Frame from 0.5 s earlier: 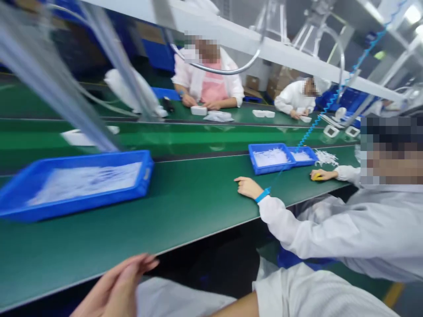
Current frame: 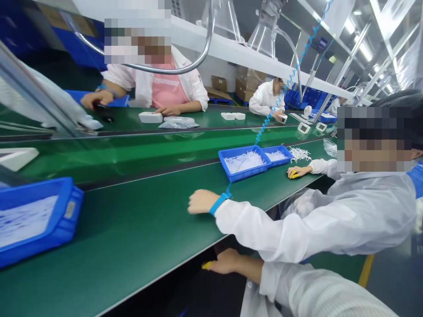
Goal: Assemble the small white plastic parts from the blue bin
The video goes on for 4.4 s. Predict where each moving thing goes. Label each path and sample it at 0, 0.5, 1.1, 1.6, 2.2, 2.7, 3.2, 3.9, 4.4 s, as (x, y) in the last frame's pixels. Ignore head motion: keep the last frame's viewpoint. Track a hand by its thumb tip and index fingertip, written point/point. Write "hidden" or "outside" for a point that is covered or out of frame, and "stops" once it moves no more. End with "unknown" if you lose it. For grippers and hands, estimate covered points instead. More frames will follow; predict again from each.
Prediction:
small blue tray of short white plastic parts: hidden hidden hidden hidden hidden outside (127, 246) (162, 231) (166, 224)

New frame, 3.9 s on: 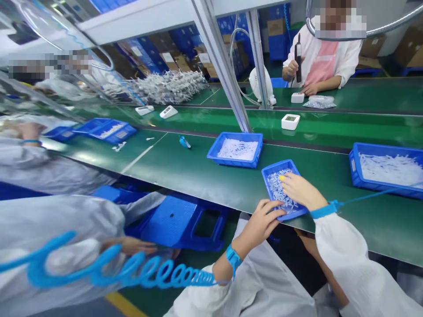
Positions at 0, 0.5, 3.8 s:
small blue tray of short white plastic parts: (286, 189) outside outside
left hand: (279, 218)/(285, 213) (270, 211)/(271, 199) (255, 192)/(255, 189)
right hand: (282, 192)/(282, 199) (279, 192)/(286, 193) (273, 255)/(269, 243)

